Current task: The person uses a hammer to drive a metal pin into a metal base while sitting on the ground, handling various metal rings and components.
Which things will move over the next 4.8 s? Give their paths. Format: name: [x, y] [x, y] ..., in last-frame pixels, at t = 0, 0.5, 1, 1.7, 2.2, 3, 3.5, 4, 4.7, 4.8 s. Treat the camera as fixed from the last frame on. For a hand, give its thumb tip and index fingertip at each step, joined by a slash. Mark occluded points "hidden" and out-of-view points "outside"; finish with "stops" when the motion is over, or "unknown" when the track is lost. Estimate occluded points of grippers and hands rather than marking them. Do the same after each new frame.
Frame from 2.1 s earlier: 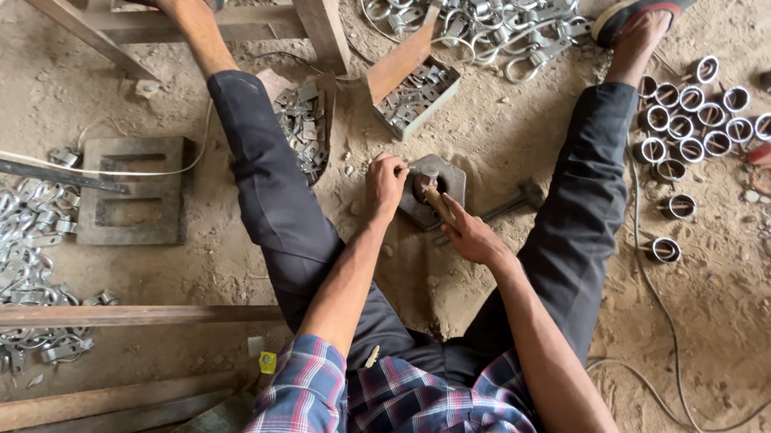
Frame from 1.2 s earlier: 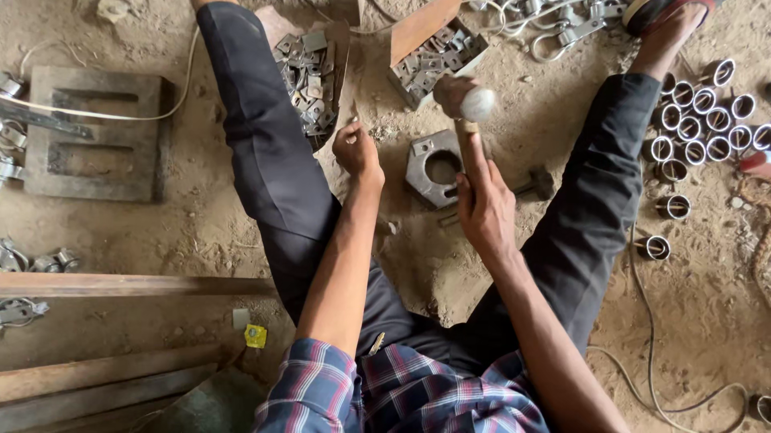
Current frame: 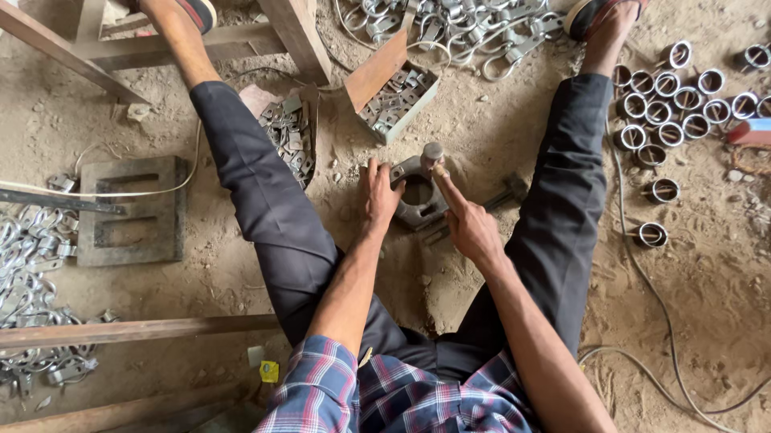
wooden-handled hammer: [442, 180] [442, 183] [440, 185] [439, 183] [439, 181] [415, 176] [424, 177] [425, 184] [398, 157] [399, 162]
left hand: [403, 180]/[388, 164] [390, 171]/[384, 170] [386, 169]/[385, 167] [407, 181]/[389, 162] [413, 181]/[383, 156] [346, 179]/[344, 173] [402, 185]/[379, 161] [405, 182]/[383, 164] [354, 183]/[348, 175] [353, 182]/[348, 174]
right hand: [447, 212]/[445, 170] [444, 216]/[443, 172] [442, 217]/[443, 175] [442, 213]/[442, 174] [441, 214]/[444, 174] [424, 206]/[417, 172] [433, 212]/[428, 174] [431, 215]/[428, 176] [405, 191]/[399, 156] [406, 196]/[399, 160]

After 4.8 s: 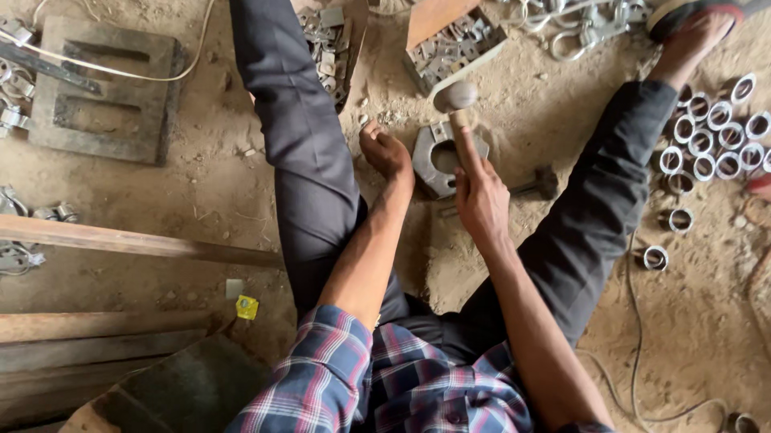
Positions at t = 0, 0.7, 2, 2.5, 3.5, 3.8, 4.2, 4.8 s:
wooden-handled hammer: [461, 130] [483, 144] [497, 154] [490, 155] [469, 146] [469, 149] [485, 153] [490, 157]
small metal bracket with pin: [438, 132] [438, 132] [452, 133] [445, 136] hidden hidden [431, 133] [410, 125]
left hand: [377, 132]/[372, 121] [409, 136]/[404, 110] [450, 147]/[442, 121] [445, 149]/[437, 106] [375, 133]/[368, 114] [392, 136]/[387, 108] [439, 145]/[426, 108] [417, 130]/[403, 111]
right hand: [456, 170]/[465, 127] [474, 187]/[492, 144] [486, 190]/[506, 145] [481, 190]/[499, 148] [472, 183]/[477, 138] [468, 189]/[482, 145] [480, 189]/[493, 148] [485, 194]/[499, 150]

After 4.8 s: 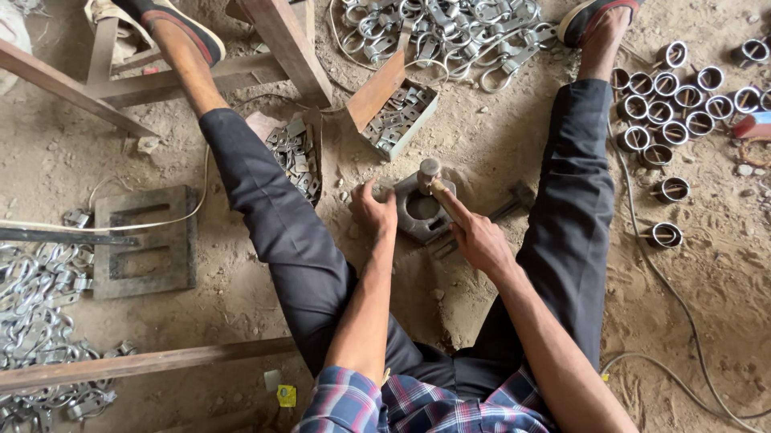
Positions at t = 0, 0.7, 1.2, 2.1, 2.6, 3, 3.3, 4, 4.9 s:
wooden-handled hammer: [443, 195] [439, 196] [442, 193] [433, 187] [432, 184] [430, 186] stops
left hand: [392, 192]/[376, 182] [362, 121]/[350, 108] [350, 154]/[347, 128] [412, 123]/[399, 95] [395, 118]/[391, 100] [394, 129]/[394, 118] [407, 129]/[399, 104] [388, 125]/[377, 113] [398, 99]/[387, 91]
right hand: [453, 225]/[447, 186] [450, 229]/[445, 188] [450, 227]/[445, 186] [439, 217]/[436, 178] stops

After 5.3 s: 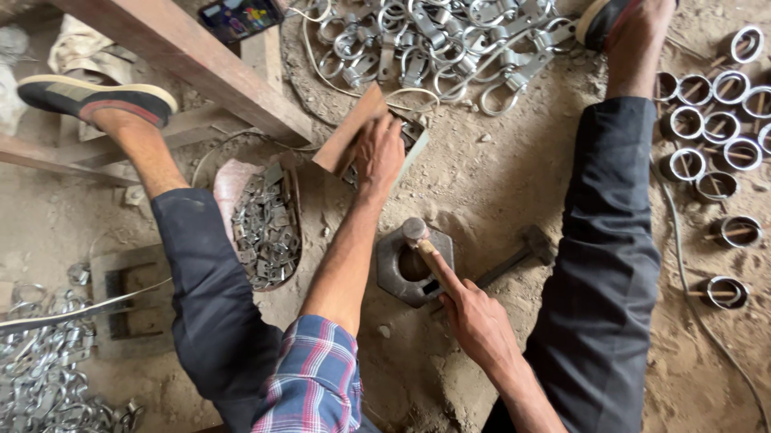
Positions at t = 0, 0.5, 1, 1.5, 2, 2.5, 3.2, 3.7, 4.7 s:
left hand: [396, 135]/[394, 122] [410, 138]/[398, 133] [391, 133]/[389, 131] [383, 134]/[377, 121] [415, 133]/[413, 132] [410, 145]/[401, 126] [419, 156]/[396, 125] [419, 161]/[404, 127] [386, 205]/[379, 184]

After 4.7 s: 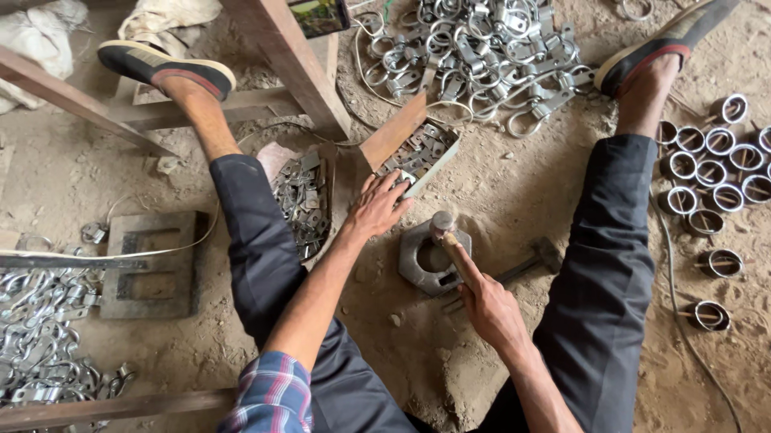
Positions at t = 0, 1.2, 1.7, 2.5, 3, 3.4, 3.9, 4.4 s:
wooden-handled hammer: [455, 249] [453, 242] [456, 242] [466, 262] [463, 248] [461, 238] [460, 240] [456, 248]
left hand: [408, 200]/[403, 182] [441, 152]/[425, 134] [397, 161]/[396, 144] [315, 212]/[304, 192] [312, 180]/[304, 162] [314, 166]/[316, 163] [322, 182]/[317, 177] [384, 196]/[379, 197]

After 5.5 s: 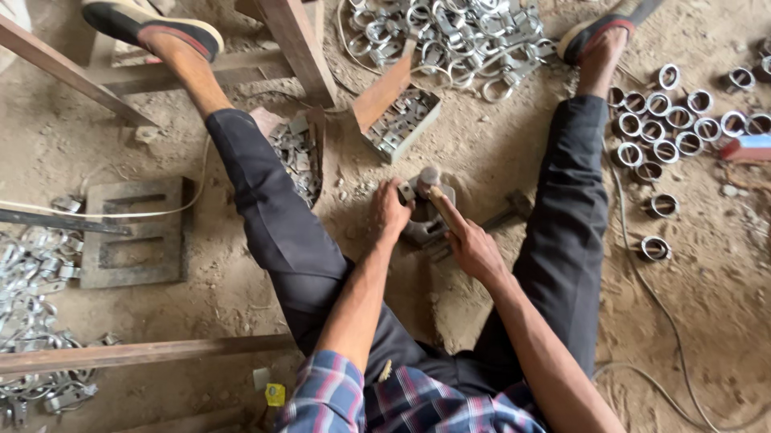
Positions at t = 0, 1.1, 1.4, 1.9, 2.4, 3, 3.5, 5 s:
wooden-handled hammer: [441, 202] [432, 165] [416, 180] [425, 183] [430, 184] [445, 185] stops
small folded metal bracket: [406, 191] [409, 175] [406, 179] [401, 184] [410, 179] [409, 177] [405, 175] [410, 179]
left hand: [412, 201]/[399, 180] [365, 186]/[360, 173] [369, 188]/[367, 178] [409, 197]/[389, 172] [416, 193]/[405, 174] [422, 195]/[405, 171] [416, 191]/[403, 172] [393, 188]/[399, 175]
right hand: [448, 234]/[446, 195] [437, 197]/[436, 161] [427, 213]/[419, 176] [434, 216]/[431, 178] [437, 217]/[434, 179] [449, 216]/[450, 177] stops

